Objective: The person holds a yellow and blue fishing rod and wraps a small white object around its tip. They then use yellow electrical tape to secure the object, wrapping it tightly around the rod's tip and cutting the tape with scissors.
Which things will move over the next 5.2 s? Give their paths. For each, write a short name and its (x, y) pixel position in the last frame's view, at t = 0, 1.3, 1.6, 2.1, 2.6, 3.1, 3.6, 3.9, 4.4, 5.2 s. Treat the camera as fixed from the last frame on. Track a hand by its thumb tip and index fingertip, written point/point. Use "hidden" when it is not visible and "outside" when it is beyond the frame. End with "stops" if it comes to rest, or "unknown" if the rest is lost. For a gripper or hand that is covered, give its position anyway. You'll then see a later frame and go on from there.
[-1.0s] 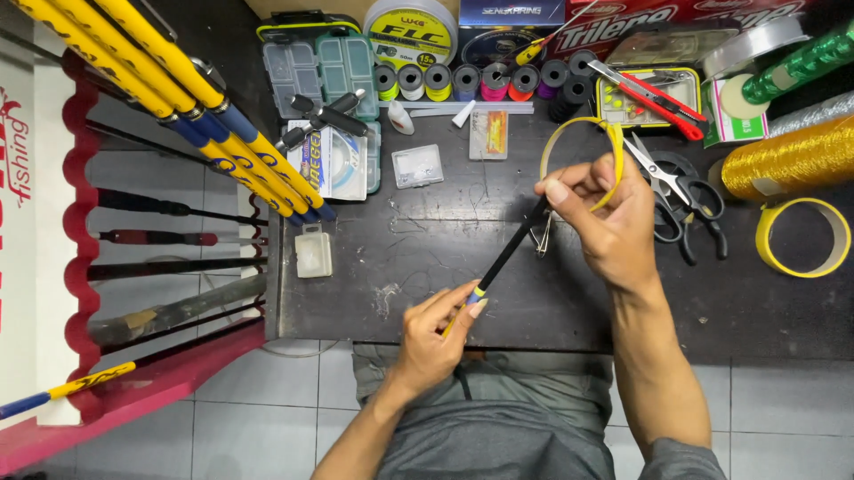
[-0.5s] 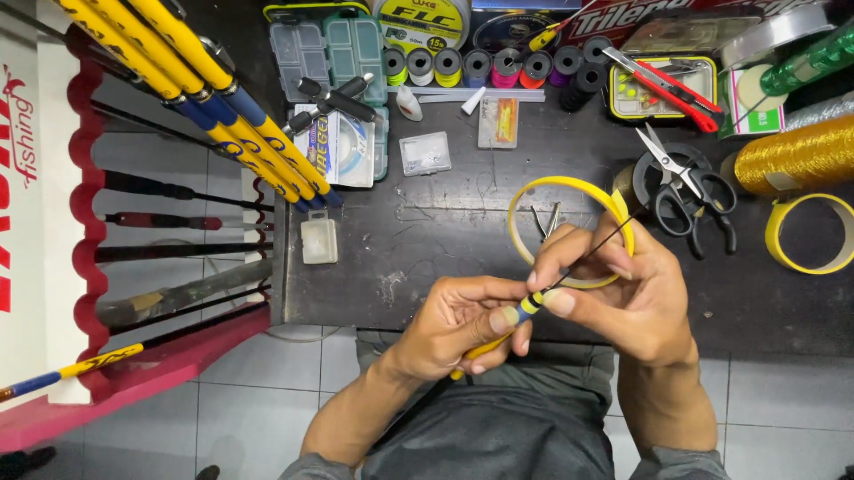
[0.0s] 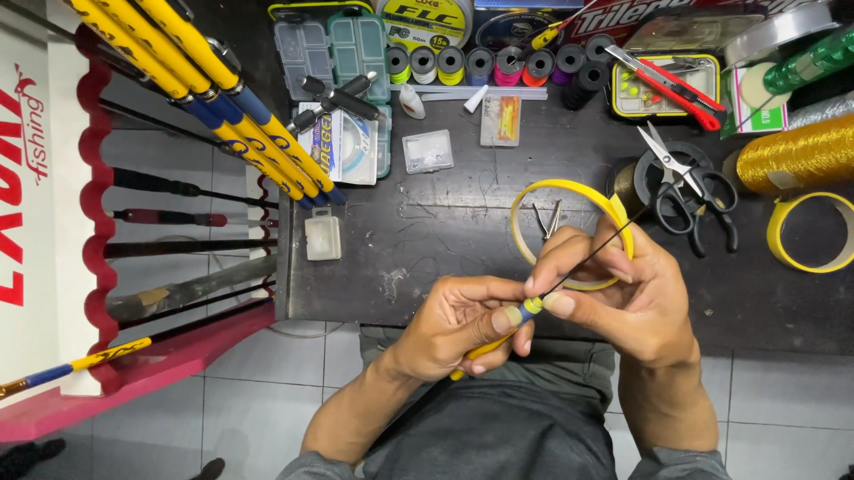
yellow, blue and black fishing rod: (491, 344) (449, 447) (448, 409) (454, 404) (433, 375) (454, 374) (447, 380) (425, 410) (429, 440) (423, 413)
thin yellow tape roll: (571, 233) (640, 243) (517, 302) (526, 288) (489, 281) (552, 237) (546, 243) (593, 215) (571, 252) (560, 295)
left hand: (513, 316)/(539, 293) (473, 415)/(497, 392) (465, 368)/(491, 350) (476, 356)/(502, 346) (450, 330)/(471, 324) (473, 328)/(503, 309) (471, 329)/(504, 327) (470, 369)/(483, 374) (529, 315)/(520, 277) (511, 302)/(512, 256)
right hand: (548, 302)/(615, 284) (601, 255)/(640, 282) (491, 324)/(523, 336) (508, 330)/(555, 318) (466, 310)/(502, 298) (519, 285)/(577, 271) (524, 280)/(580, 266) (572, 229)/(627, 226) (542, 267)/(600, 259) (569, 294)/(546, 297)

